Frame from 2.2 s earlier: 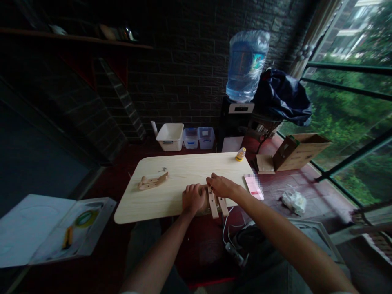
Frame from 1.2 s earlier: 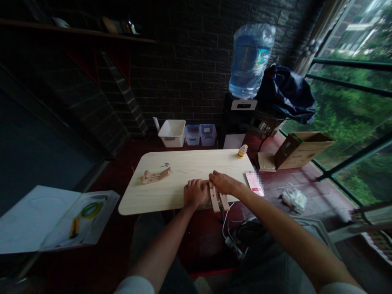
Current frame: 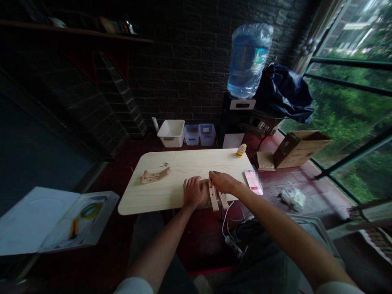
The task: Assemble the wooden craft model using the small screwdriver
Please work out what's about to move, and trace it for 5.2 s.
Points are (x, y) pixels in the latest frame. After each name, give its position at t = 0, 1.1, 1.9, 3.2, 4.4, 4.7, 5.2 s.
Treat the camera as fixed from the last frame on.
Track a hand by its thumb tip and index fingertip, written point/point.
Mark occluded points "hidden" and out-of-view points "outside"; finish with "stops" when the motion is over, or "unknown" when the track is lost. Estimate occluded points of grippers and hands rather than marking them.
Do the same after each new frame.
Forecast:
left hand: (203, 185)/(202, 180) (210, 191)/(211, 185) stops

